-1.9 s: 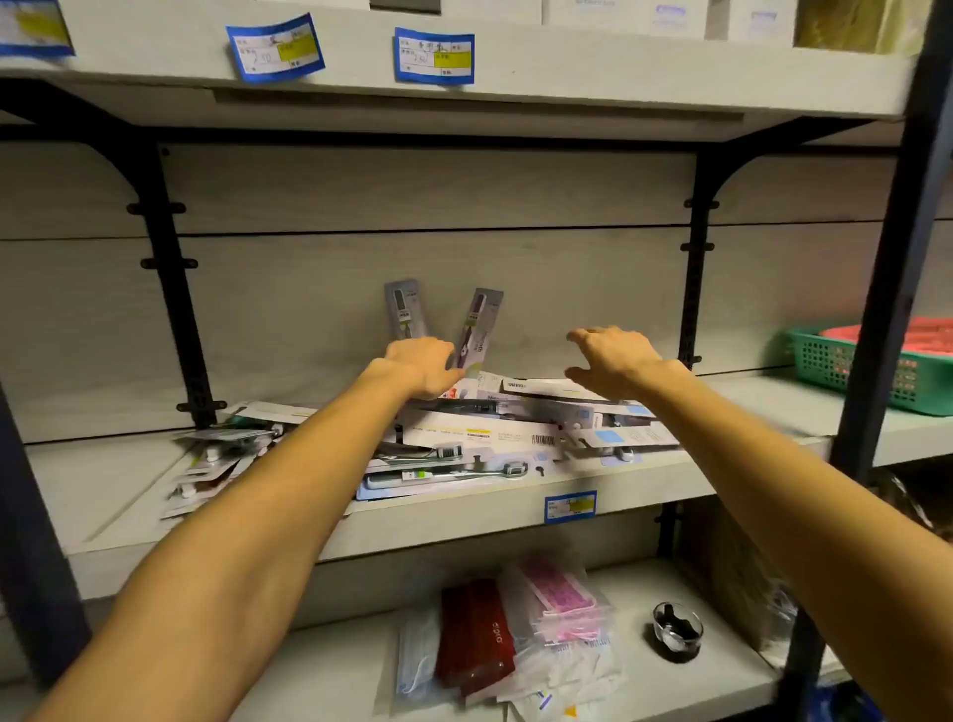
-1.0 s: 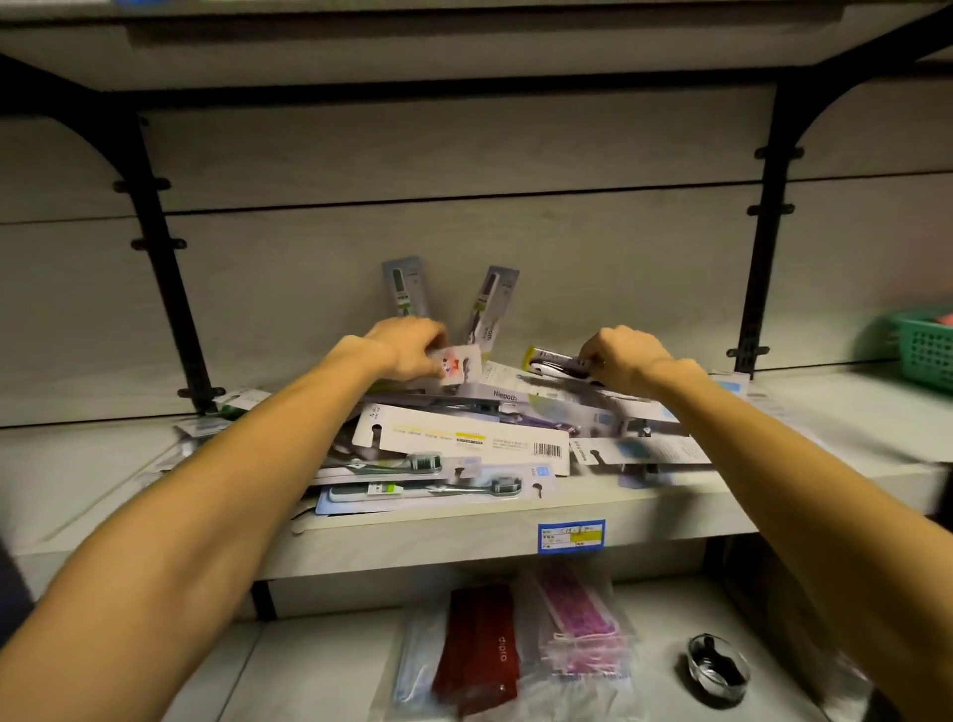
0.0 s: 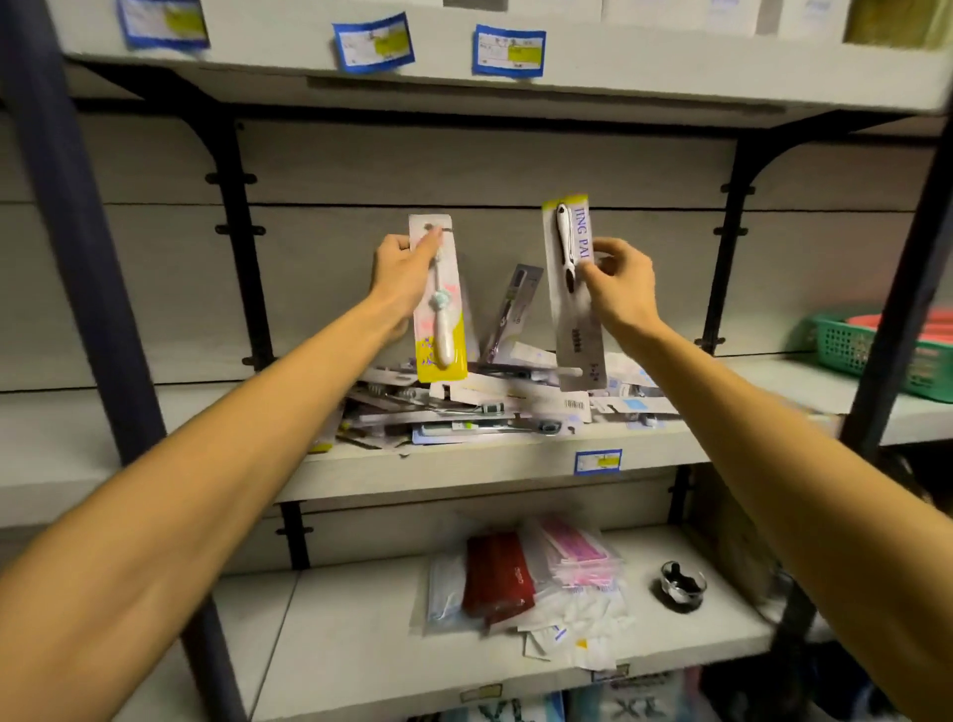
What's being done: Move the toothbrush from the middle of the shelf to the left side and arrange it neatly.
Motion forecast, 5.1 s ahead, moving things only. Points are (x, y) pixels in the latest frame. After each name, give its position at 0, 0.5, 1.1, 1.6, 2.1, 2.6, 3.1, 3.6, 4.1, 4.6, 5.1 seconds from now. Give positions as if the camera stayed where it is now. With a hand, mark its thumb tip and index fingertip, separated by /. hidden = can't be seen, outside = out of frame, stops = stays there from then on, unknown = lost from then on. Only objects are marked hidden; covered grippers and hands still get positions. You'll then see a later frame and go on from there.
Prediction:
white child's toothbrush in pink and yellow pack: (438, 299) (370, 421) (173, 533) outside outside outside outside outside outside stops
black and white Jing Pai toothbrush pack: (573, 293) (505, 431) (306, 497) outside outside outside outside outside stops
left hand: (435, 231)/(425, 253) (373, 350)/(358, 355) (187, 479)/(189, 436) outside outside outside outside outside outside (60, 533)/(102, 488) (339, 425)/(332, 409)
right hand: (586, 267)/(585, 248) (507, 406)/(502, 376) (324, 465)/(315, 433) outside outside outside outside outside outside (173, 519)/(206, 485) (421, 413)/(433, 385)

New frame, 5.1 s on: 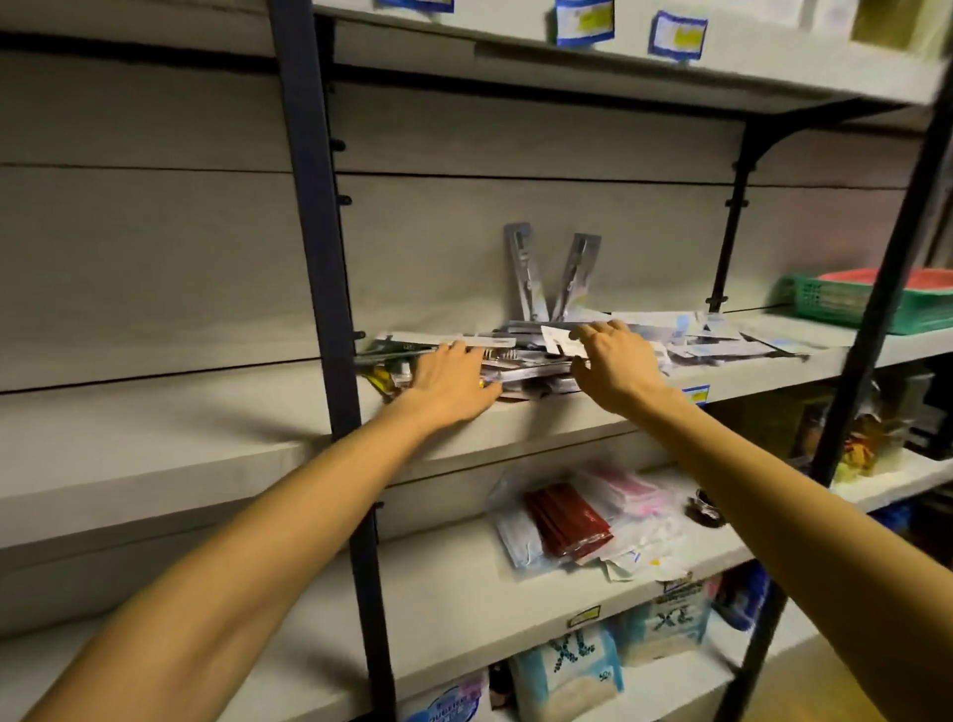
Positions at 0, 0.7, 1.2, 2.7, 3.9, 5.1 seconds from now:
black Jing Pai toothbrush pack: hidden hidden (444, 366) (511, 382) (218, 529) outside
white-handled Jing Pai toothbrush pack: (573, 342) (573, 342) (594, 348) (550, 323) (370, 397) outside
left hand: (499, 376)/(475, 365) (490, 371)/(477, 361) (484, 370)/(470, 347) (504, 391)/(516, 374) (222, 593)/(227, 568) outside
right hand: (575, 359)/(574, 335) (557, 346)/(569, 345) (558, 346)/(570, 334) (568, 323)/(566, 318) (393, 432)/(411, 401) outside

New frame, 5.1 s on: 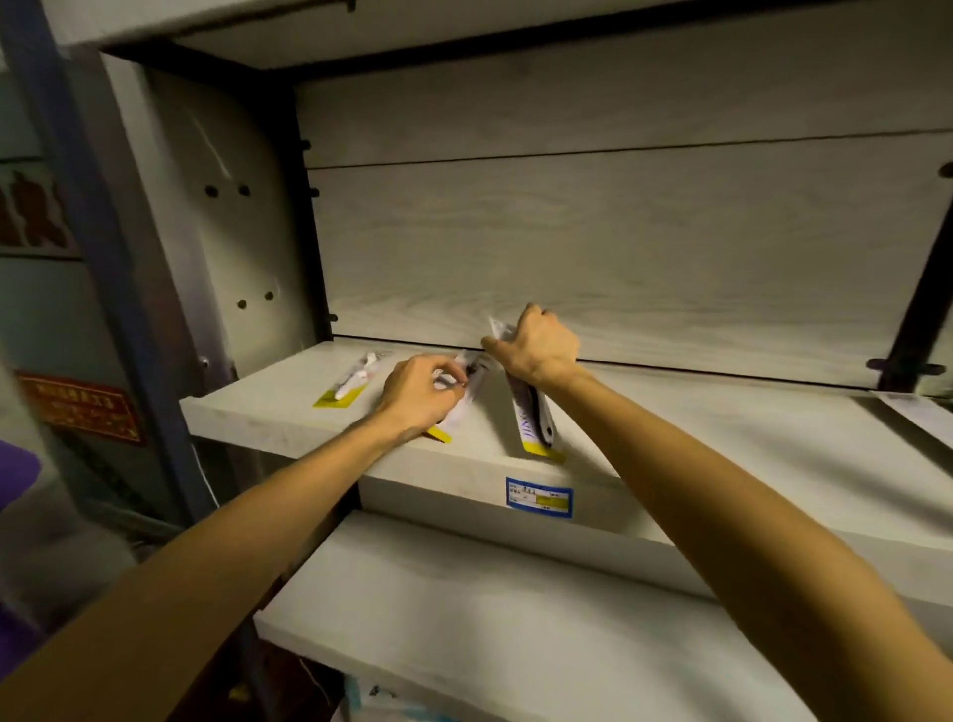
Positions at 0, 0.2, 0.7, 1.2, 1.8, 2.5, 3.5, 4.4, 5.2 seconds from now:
black Jing Pai toothbrush pack: (456, 396) (453, 399) (488, 404) (508, 396) stops
white-handled Jing Pai toothbrush pack: (527, 395) (511, 399) (519, 407) (544, 406) stops
left hand: (457, 387)/(464, 385) (459, 368)/(458, 374) (481, 365)/(487, 360) (642, 404)/(638, 378) outside outside outside outside outside
right hand: (482, 337)/(524, 325) (471, 339)/(510, 335) (509, 355)/(517, 363) (733, 395)/(761, 370) outside outside outside outside outside

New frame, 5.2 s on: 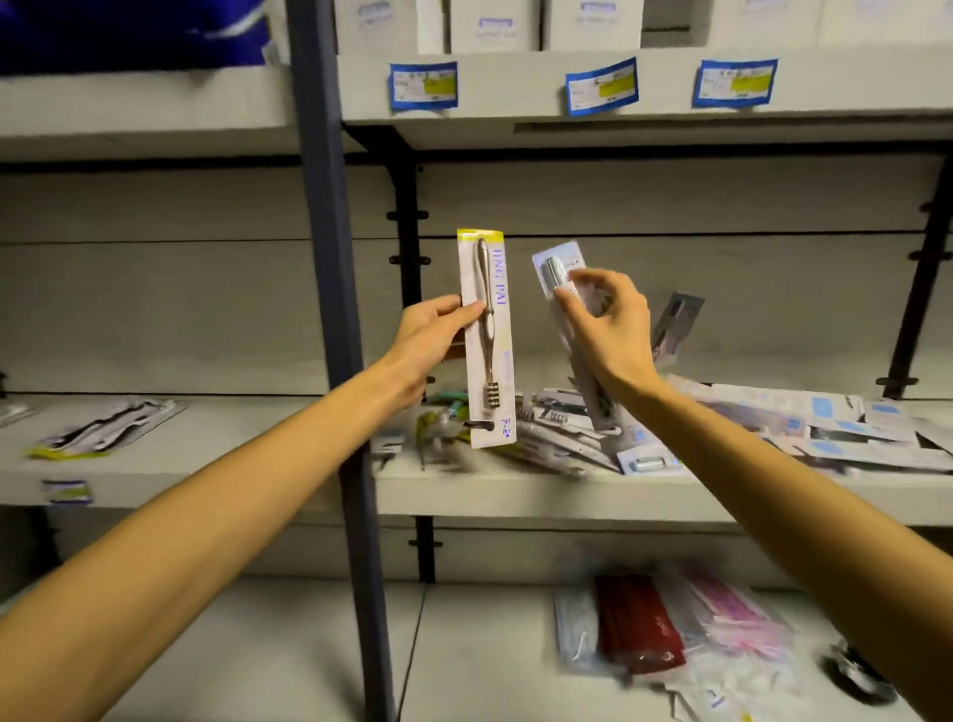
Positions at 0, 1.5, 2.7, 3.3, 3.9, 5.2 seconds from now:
Jing Pai toothbrush pack with striped bristles: (487, 338) (97, 418) (146, 423) stops
dark toothbrush in grey-blue pack: (578, 330) (212, 411) (231, 418) (251, 435) stops
orange child's toothbrush in yellow pack: (516, 451) (516, 451) (516, 451) (516, 451) (516, 451) (504, 431)
left hand: (480, 307)/(490, 309) (105, 396)/(110, 396) (129, 394)/(150, 395) (169, 410)/(187, 407) (292, 495)/(308, 484) (457, 412)/(455, 398)
right hand: (562, 290)/(572, 275) (176, 396)/(191, 370) (206, 389)/(203, 391) (227, 419)/(253, 408) (342, 513)/(345, 494) (524, 451)/(537, 446)

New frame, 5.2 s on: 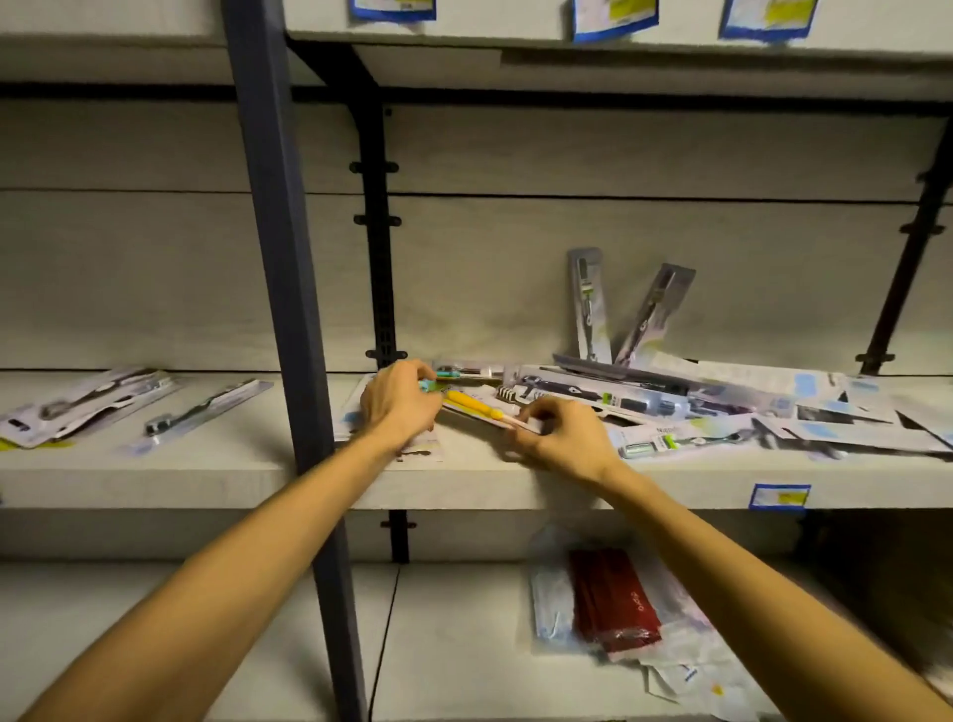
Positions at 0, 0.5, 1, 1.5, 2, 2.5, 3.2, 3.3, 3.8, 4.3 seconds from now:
teal child's toothbrush in yellow pack: (421, 390) (422, 387) (396, 346) (80, 443) outside outside outside outside outside outside
orange child's toothbrush in yellow pack: (485, 412) (505, 382) (552, 332) (166, 393) (55, 381) outside outside outside stops
left hand: (434, 392)/(432, 376) (438, 410)/(393, 365) (421, 428)/(396, 380) (72, 516)/(62, 484) outside outside outside outside outside (190, 573)/(235, 520)
right hand: (509, 435)/(522, 429) (513, 413)/(535, 389) (527, 371)/(569, 347) (102, 472)/(187, 401) (1, 428)/(52, 375) outside outside outside outside (277, 540)/(287, 463)

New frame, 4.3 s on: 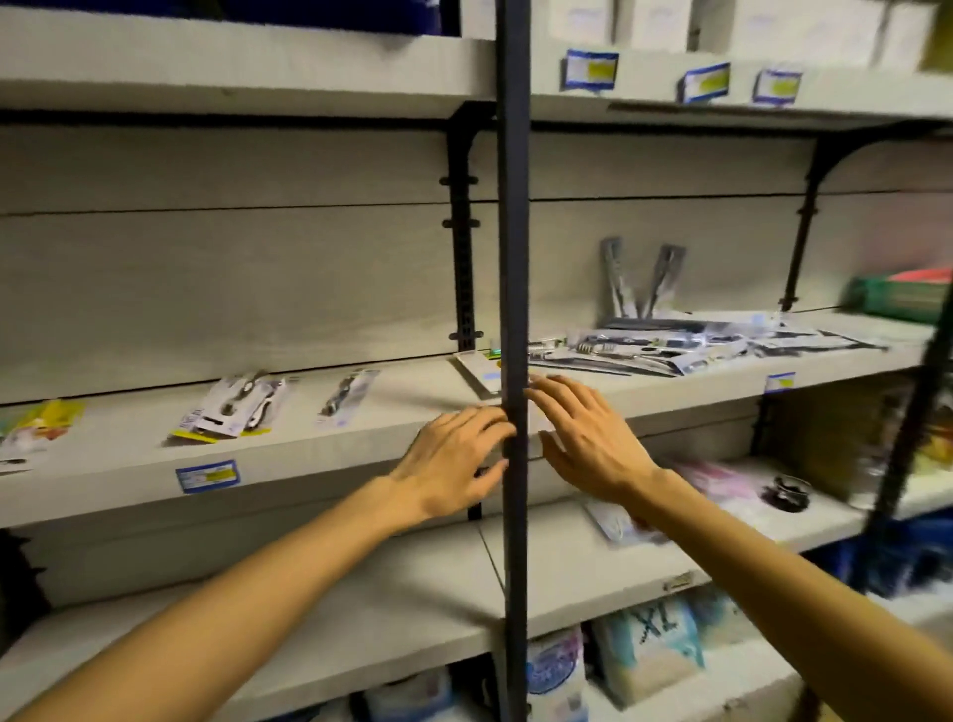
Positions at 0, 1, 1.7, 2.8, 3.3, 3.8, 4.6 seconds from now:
orange child's toothbrush in yellow pack: (541, 376) (541, 376) (536, 366) (538, 354) (555, 337) (577, 312) (468, 350)
teal child's toothbrush in yellow pack: (533, 348) (533, 348) (526, 348) (520, 350) (528, 277) (576, 229) (505, 264)
left hand: (507, 463)/(513, 429) (579, 345)/(550, 337) (534, 363)/(523, 349) (526, 340)/(515, 321) (542, 329)/(531, 309) (561, 312)/(547, 290) (456, 300)/(444, 287)
right hand: (542, 439)/(532, 388) (635, 343)/(627, 315) (558, 343)/(562, 336) (559, 336)/(560, 333) (562, 305)/(567, 300) (599, 266)/(615, 266) (524, 331)/(540, 299)

